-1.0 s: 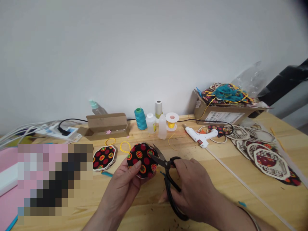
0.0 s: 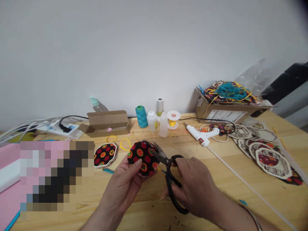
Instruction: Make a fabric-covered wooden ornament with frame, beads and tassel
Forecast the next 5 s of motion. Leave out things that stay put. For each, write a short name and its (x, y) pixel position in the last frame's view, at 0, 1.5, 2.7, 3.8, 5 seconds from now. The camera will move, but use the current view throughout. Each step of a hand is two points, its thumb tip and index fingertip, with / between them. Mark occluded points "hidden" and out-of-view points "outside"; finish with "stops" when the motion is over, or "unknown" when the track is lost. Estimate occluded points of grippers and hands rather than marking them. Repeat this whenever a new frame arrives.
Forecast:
black floral fabric ornament with yellow loop and teal tassel: (143, 158) (141, 160) (149, 164) (152, 166) (151, 167)
large black scissors: (169, 163) (172, 164) (177, 158) (174, 161) (177, 160)
left hand: (143, 159)/(140, 144) (141, 161)/(140, 148) (150, 165)/(150, 153) (152, 166)/(153, 155) (153, 167)/(153, 156)
right hand: (165, 179)/(173, 170) (169, 176)/(180, 173) (172, 176)/(184, 168) (171, 174)/(182, 170) (175, 167)/(189, 169)

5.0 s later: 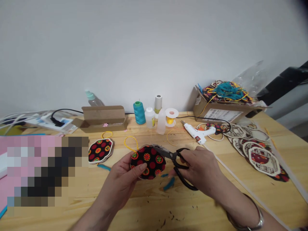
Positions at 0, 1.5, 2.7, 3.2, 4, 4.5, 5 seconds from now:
black floral fabric ornament with yellow loop and teal tassel: (148, 163) (160, 175) (153, 170) (152, 167) stops
large black scissors: (174, 157) (180, 150) (187, 154) (176, 157) stops
left hand: (149, 163)/(150, 152) (162, 178)/(162, 162) (154, 169)/(156, 157) (153, 167)/(156, 157) stops
right hand: (171, 164)/(185, 165) (167, 169)/(176, 162) (176, 170)/(184, 162) (173, 169)/(184, 165) (173, 170)/(186, 168) (173, 167)/(185, 166) (174, 167)/(188, 167)

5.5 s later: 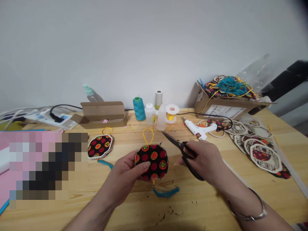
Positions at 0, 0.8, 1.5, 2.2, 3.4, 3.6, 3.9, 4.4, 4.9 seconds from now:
black floral fabric ornament with yellow loop and teal tassel: (151, 162) (158, 173) (159, 176) (159, 177) (159, 177) (159, 177) (149, 159) (146, 155) (153, 158)
large black scissors: (183, 148) (174, 158) (175, 160) (175, 159) (177, 160) (177, 159) (185, 141) (178, 147) (178, 144)
left hand: (152, 162)/(155, 152) (160, 175)/(165, 164) (160, 178)/(165, 167) (161, 179)/(167, 169) (161, 180)/(167, 172) (161, 178)/(166, 169) (151, 159)/(153, 151) (148, 155)/(149, 151) (152, 159)/(155, 150)
right hand: (176, 155)/(191, 158) (175, 168)/(182, 157) (176, 172)/(185, 159) (181, 165)/(187, 160) (181, 164)/(190, 160) (179, 161)/(189, 158) (183, 148)/(194, 149) (184, 153)/(188, 152) (168, 152)/(165, 159)

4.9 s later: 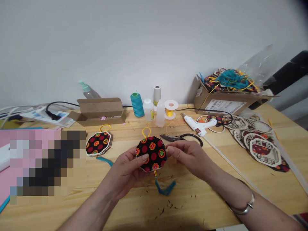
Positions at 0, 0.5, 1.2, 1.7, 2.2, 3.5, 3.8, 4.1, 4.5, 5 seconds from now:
black floral fabric ornament with yellow loop and teal tassel: (151, 154) (156, 157) (154, 173) (157, 167) (142, 148) (137, 145) (137, 146) stops
large black scissors: (178, 139) (178, 139) (178, 139) (178, 139) (176, 141) (165, 150) stops
left hand: (150, 155)/(153, 146) (156, 159)/(159, 151) (152, 156)/(155, 159) (161, 173)/(163, 166) (145, 152)/(146, 148) (141, 147)/(140, 144) (142, 148)/(140, 145) (143, 148)/(141, 145) stops
right hand: (167, 148)/(164, 155) (164, 154)/(166, 160) (161, 166)/(170, 173) (164, 160)/(171, 167) (191, 147)/(185, 146) (162, 161)/(169, 153) (162, 161)/(168, 156) (163, 160)/(168, 157) (164, 159)/(169, 157) (165, 160)/(170, 159)

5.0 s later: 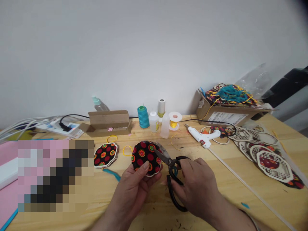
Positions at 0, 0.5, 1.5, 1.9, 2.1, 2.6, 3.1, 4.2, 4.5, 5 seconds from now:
black floral fabric ornament with yellow loop and teal tassel: (147, 159) (148, 159) (147, 160) (147, 160) (147, 159) (154, 164) (166, 181) (170, 172) (170, 172) (166, 171)
large black scissors: (172, 164) (173, 165) (173, 166) (172, 165) (172, 165) (193, 156) stops
left hand: (151, 161)/(150, 157) (152, 160)/(151, 157) (152, 161)/(151, 158) (152, 161)/(151, 158) (151, 161)/(150, 158) (157, 167)/(158, 162) (171, 187)/(172, 176) (162, 170)/(160, 169) (164, 173)/(159, 173) (162, 171)/(156, 173)
right hand: (172, 173)/(177, 172) (174, 174)/(177, 174) (170, 174)/(177, 176) (171, 173)/(178, 178) (170, 174)/(179, 180) (198, 163)/(205, 167) (173, 160)/(176, 174) (173, 158)/(177, 165) (173, 158)/(177, 166) (177, 152)/(181, 165)

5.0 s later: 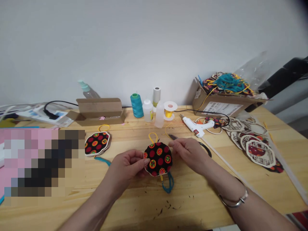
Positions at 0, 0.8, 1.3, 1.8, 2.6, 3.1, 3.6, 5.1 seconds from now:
black floral fabric ornament with yellow loop and teal tassel: (158, 159) (156, 161) (155, 155) (143, 142) (150, 146) (157, 154) (160, 162) (159, 160)
large black scissors: (185, 143) (186, 148) (237, 152) stops
left hand: (153, 159)/(148, 160) (151, 159)/(146, 161) (149, 155)/(144, 156) (137, 147)/(135, 146) (143, 150)/(141, 149) (149, 154)/(146, 154) (155, 161)/(152, 162) (157, 172)/(156, 143)
right hand: (170, 141)/(173, 153) (197, 154)/(193, 152) (246, 162)/(245, 157) (180, 170)/(160, 162) unknown

